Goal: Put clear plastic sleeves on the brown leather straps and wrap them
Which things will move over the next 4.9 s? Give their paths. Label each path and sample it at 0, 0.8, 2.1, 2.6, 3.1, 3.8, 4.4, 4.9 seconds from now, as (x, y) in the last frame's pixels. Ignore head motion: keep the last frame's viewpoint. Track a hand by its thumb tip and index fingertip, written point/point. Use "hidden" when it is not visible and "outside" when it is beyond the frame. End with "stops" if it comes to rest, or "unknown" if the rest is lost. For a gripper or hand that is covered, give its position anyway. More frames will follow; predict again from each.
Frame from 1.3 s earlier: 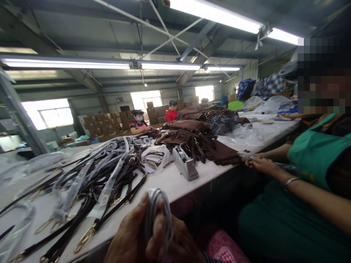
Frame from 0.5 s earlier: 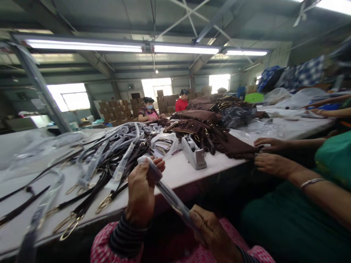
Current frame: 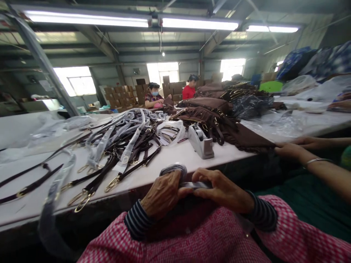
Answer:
coiled strap in plastic sleeve: (178, 178) (172, 163) (172, 164) (165, 164) (165, 162) (166, 162) (167, 161) (167, 159)
left hand: (190, 186)/(182, 184) (180, 172)/(172, 168) (172, 170)/(175, 166) unknown
right hand: (194, 193)/(193, 187) (180, 167)/(174, 163) (180, 167)/(176, 165) (171, 168)/(169, 165) (171, 172)/(168, 162) (173, 167)/(167, 160) (171, 167)/(166, 162) (171, 163)/(167, 162)

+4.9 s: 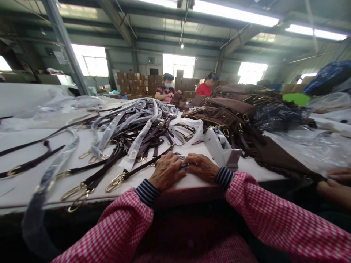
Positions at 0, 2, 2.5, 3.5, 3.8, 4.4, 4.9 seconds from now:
coiled strap in plastic sleeve: (182, 162) (158, 152) (158, 152) (178, 168) (175, 168) (170, 169) (176, 171)
white paper strip: hidden hidden (181, 127) (197, 183) (196, 179) (189, 170) (187, 174)
left hand: (187, 172)/(183, 166) (156, 147)/(161, 151) (155, 146)/(160, 148) (173, 158)/(175, 159) (167, 158)/(170, 159) (162, 160)/(166, 158) (170, 163)/(175, 162)
right hand: (185, 169)/(181, 166) (176, 133)/(179, 137) (183, 132)/(183, 136) (209, 187)/(205, 191) (211, 183)/(207, 188) (210, 190)/(204, 190) (201, 192)/(202, 193)

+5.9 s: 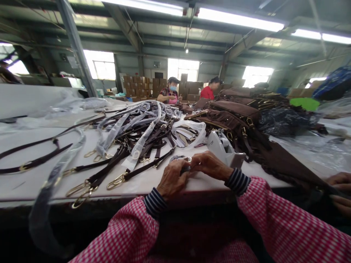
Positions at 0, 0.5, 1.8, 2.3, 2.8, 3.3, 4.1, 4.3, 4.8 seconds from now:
piece of clear tape: hidden hidden hidden hidden hidden hidden (236, 152) (235, 151) (243, 156)
left hand: (189, 172)/(191, 169) (186, 172)/(184, 161) (191, 175)/(189, 175) (183, 167)/(182, 168) (185, 167)/(184, 172) stops
right hand: (191, 169)/(192, 170) (188, 171)/(187, 170) (194, 171)/(192, 173) (186, 167)/(183, 167) (189, 168)/(185, 168) (192, 170)/(187, 170) (238, 151)/(236, 153) (239, 151)/(238, 151) (245, 159)/(247, 161)

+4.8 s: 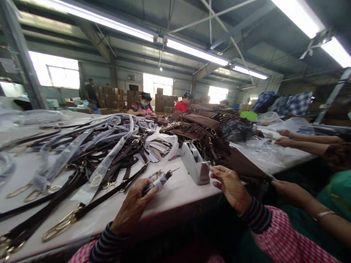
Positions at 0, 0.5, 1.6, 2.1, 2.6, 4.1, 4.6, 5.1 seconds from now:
coiled strap in plastic sleeve: (156, 183) (156, 183) (150, 178) (146, 173) (149, 175) (157, 172) (148, 199) (109, 92)
white paper strip: (159, 185) (158, 184) (151, 179) (144, 175) (147, 178) hidden hidden hidden
piece of clear tape: (208, 165) (208, 184) (153, 182) (145, 177) hidden hidden hidden hidden
left hand: (158, 185)/(156, 189) (156, 185)/(156, 189) (150, 180)/(150, 187) (138, 173)/(142, 185) (147, 175)/(150, 182) (166, 174)/(167, 180) (139, 175)/(137, 182) (136, 175)/(134, 179)
right hand: (209, 168)/(211, 169) (206, 182)/(210, 187) (152, 181)/(160, 189) (143, 183)/(147, 184) (150, 184)/(149, 181) (151, 184)/(155, 182) (154, 220)/(151, 221) (112, 130)/(112, 124)

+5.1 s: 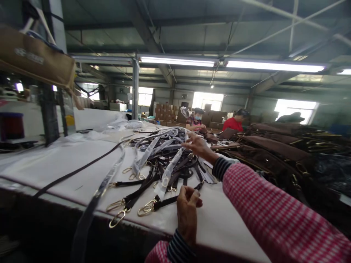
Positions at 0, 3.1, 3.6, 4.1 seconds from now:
long strap in plastic sleeve: (179, 153) (201, 162) (201, 164) (201, 166)
left hand: (198, 190)/(196, 194) (258, 238)/(249, 238) (257, 238)/(249, 241) (258, 237)/(250, 249)

